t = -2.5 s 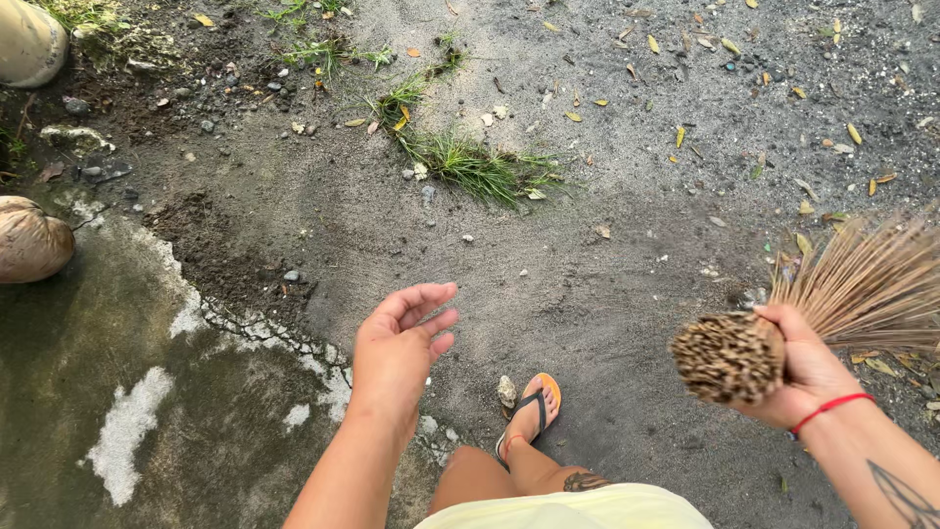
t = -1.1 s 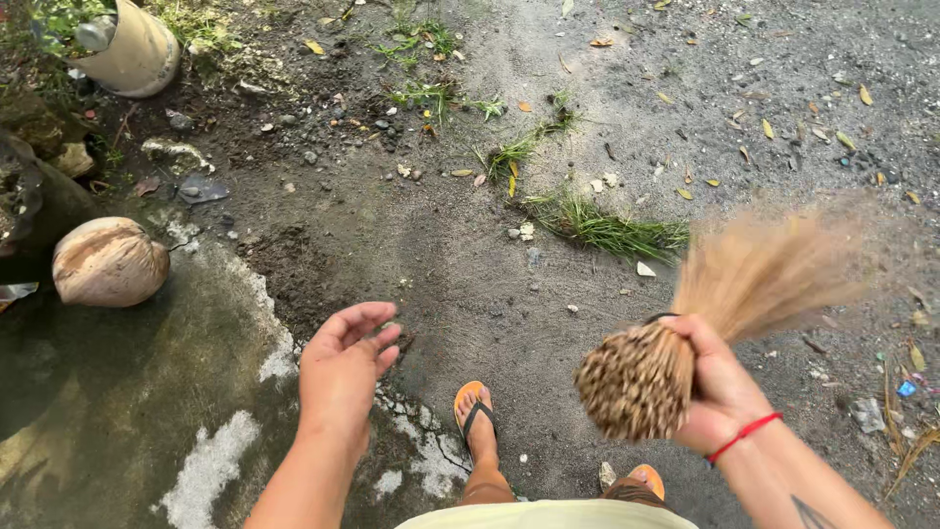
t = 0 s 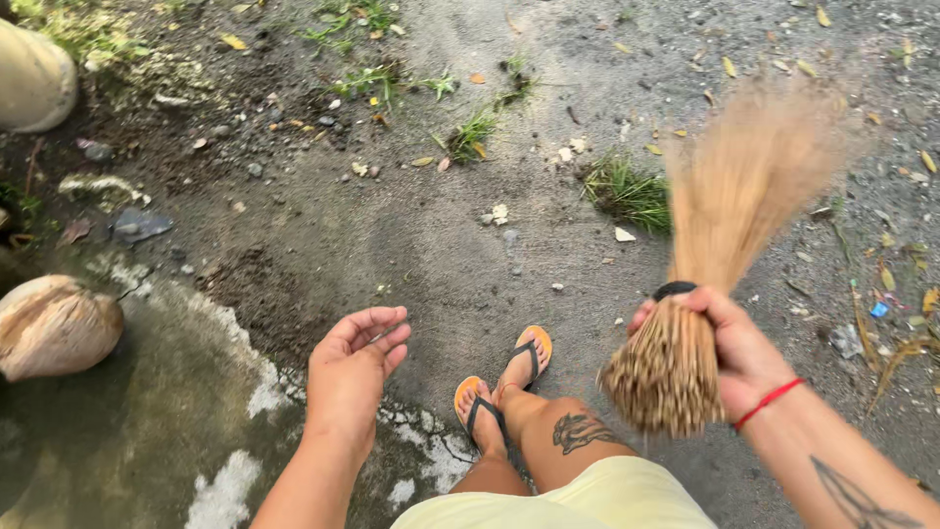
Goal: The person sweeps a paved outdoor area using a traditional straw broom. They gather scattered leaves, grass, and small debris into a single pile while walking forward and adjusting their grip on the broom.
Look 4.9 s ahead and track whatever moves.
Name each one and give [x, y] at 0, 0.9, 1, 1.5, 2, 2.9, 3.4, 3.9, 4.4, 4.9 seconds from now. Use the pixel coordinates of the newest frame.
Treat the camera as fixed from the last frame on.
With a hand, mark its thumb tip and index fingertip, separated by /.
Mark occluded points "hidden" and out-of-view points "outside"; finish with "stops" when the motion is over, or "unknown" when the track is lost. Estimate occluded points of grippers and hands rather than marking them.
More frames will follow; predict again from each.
straw broom: [712, 247] [860, 224] [816, 196] [393, 195] [532, 146] [435, 140] [271, 100] [458, 108] [372, 31] [611, 60]
large clump of green grass: [629, 193] [791, 154] [753, 171] stops
left hand: [383, 340]/[394, 315] [481, 224]/[497, 202] [465, 229]/[483, 203] [367, 168]/[386, 150] [225, 148]/[249, 124] [206, 150]/[231, 133] [194, 132]/[214, 90] [186, 171]/[218, 139] [306, 87]/[337, 59] [406, 63]/[430, 37]
right hand: [685, 303]/[657, 306] [753, 272]/[746, 276] [732, 252]/[720, 257] [414, 254]/[402, 279] [457, 194]/[459, 201] [386, 155]/[385, 166] [249, 171]/[250, 182] [452, 118]/[443, 128] [378, 83]/[369, 101] [548, 83]/[548, 97]

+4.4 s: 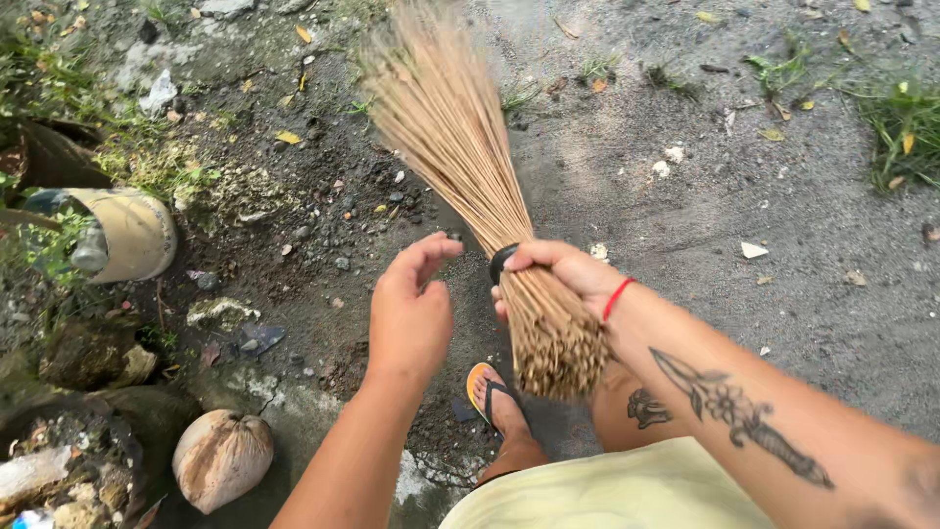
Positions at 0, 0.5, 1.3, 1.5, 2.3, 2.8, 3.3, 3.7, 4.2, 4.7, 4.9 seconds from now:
straw broom: [485, 198] [785, 138] [845, 74] [679, 64] [544, 83] [391, 92] [382, 50] [419, 59] [397, 95] [358, 80] [380, 101]
left hand: [434, 293]/[458, 250] [532, 228]/[554, 188] [536, 60]/[579, 25] [473, 23]/outside [368, 17]/outside [371, 11]/outside [307, 34]/outside [312, 41]/[323, 0] [295, 27]/outside [264, 75]/[265, 36] [268, 52]/[268, 7]
right hand: [506, 261]/[496, 277] [695, 182]/[694, 193] [766, 110]/[752, 125] [615, 132]/[612, 146] [513, 164]/[513, 173] [390, 148]/[384, 164] [364, 142]/[371, 150] [421, 112]/[417, 127] [409, 140]/[412, 157] [370, 169]/[377, 180] [407, 140]/[407, 161]

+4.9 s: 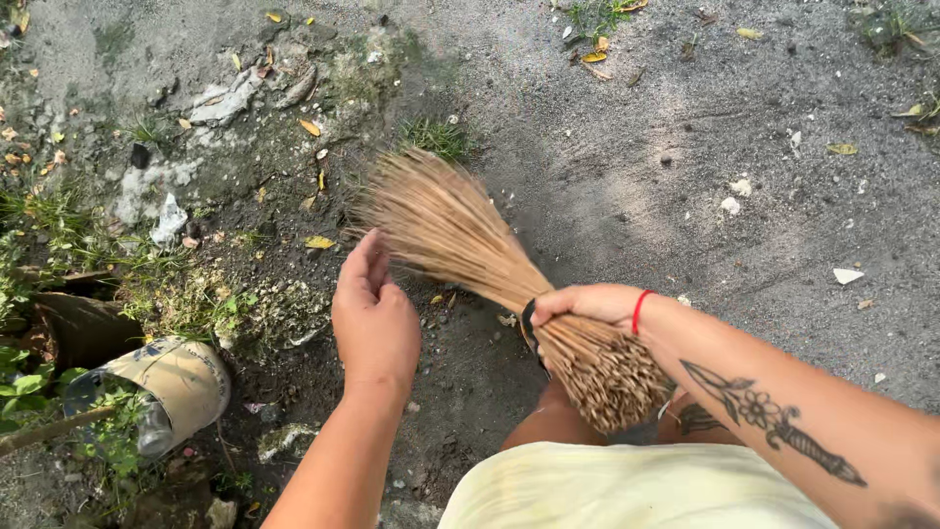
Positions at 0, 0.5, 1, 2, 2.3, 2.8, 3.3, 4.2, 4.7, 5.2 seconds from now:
straw broom: [492, 272] [455, 274] [534, 186] outside [783, 37] outside outside outside outside outside
left hand: [391, 284]/[376, 227] [402, 301]/[384, 249] [381, 293]/[364, 237] [524, 176]/[499, 127] [605, 78]/[585, 28] outside outside outside outside outside
right hand: [539, 317]/[538, 334] [486, 391]/[497, 374] [525, 252]/[523, 264] [806, 60]/[779, 91] [877, 89]/[835, 130] outside outside/[626, 18] outside outside outside

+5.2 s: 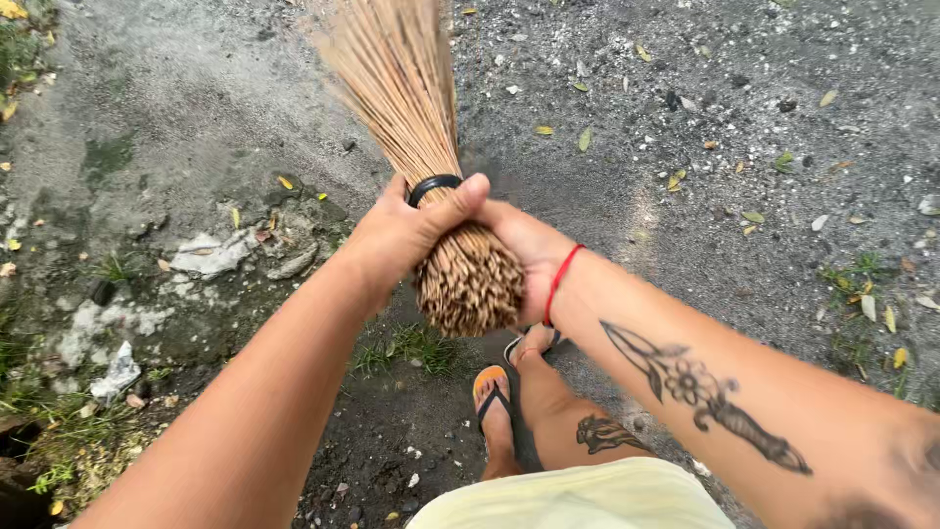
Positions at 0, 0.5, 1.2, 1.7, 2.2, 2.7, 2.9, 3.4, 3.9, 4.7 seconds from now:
straw broom: [423, 154] [725, 198] [590, 182] [801, 181] [618, 217] [699, 131] [621, 154] [828, 146] outside outside
left hand: [484, 184]/[433, 173] [527, 115]/[505, 142] [542, 114]/[523, 116] [556, 104]/[546, 86] [530, 65]/[525, 50] [489, 69]/[484, 57] [522, 48]/[519, 37] [534, 10]/[541, 8] outside outside
right hand: [448, 192]/[415, 227] [765, 242]/[724, 248] [625, 252]/[594, 268] [715, 245]/[678, 255] [649, 318]/[619, 338] [656, 224]/[626, 248] [636, 265]/[593, 284] [785, 173]/[740, 185] outside outside

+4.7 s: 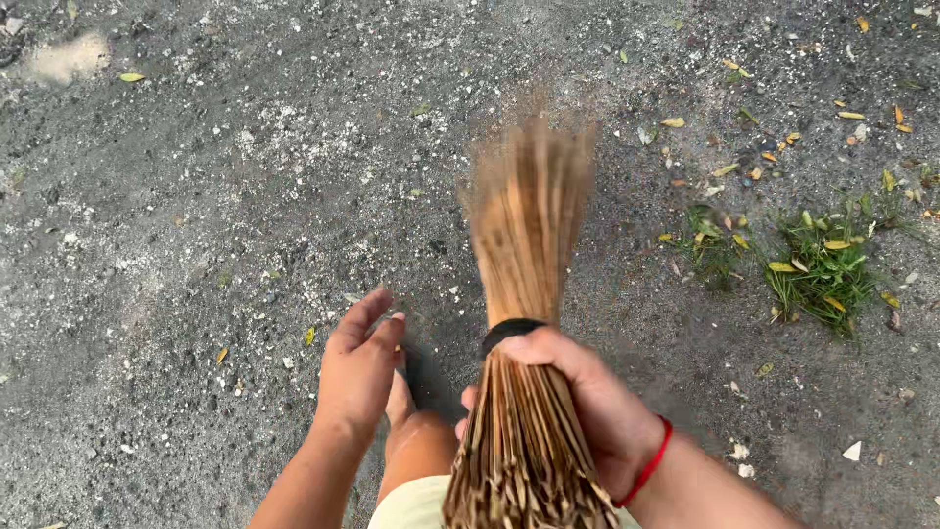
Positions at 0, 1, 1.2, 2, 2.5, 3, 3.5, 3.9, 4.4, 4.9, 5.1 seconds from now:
straw broom: [521, 301] [437, 110] [318, 87] [508, 31] [697, 67] outside outside outside outside outside outside
left hand: [396, 319]/[387, 293] [297, 72]/[273, 38] [274, 51]/[261, 24] outside outside outside outside outside outside outside outside
right hand: [526, 343]/[495, 372] [428, 171]/[419, 193] [333, 131]/[320, 155] [493, 89]/[480, 111] [733, 90]/[711, 117] outside outside/[745, 32] outside outside outside outside

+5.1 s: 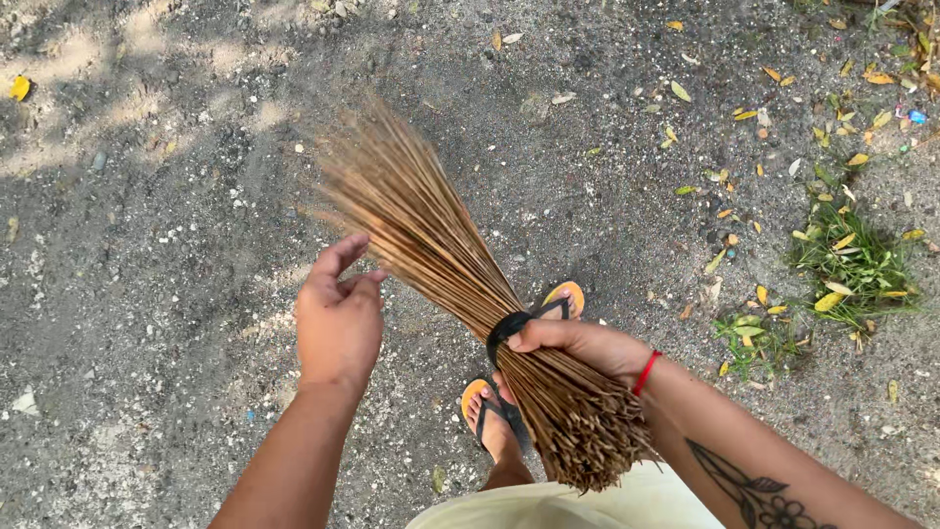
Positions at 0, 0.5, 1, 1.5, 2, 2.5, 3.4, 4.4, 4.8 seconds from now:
straw broom: [467, 287] [713, 116] [585, 211] [716, 38] [584, 142] outside outside outside outside
left hand: [365, 285]/[362, 239] [414, 187]/[414, 150] [473, 118]/[476, 77] [446, 124]/[444, 83] [465, 75]/[452, 23] [415, 42]/outside outside outside outside
right hand: [518, 340]/[504, 360] [725, 142]/[702, 163] [649, 250]/[626, 278] [719, 62]/[697, 88] [632, 176]/[617, 208] [732, 23]/[714, 47] outside/[600, 13] outside outside

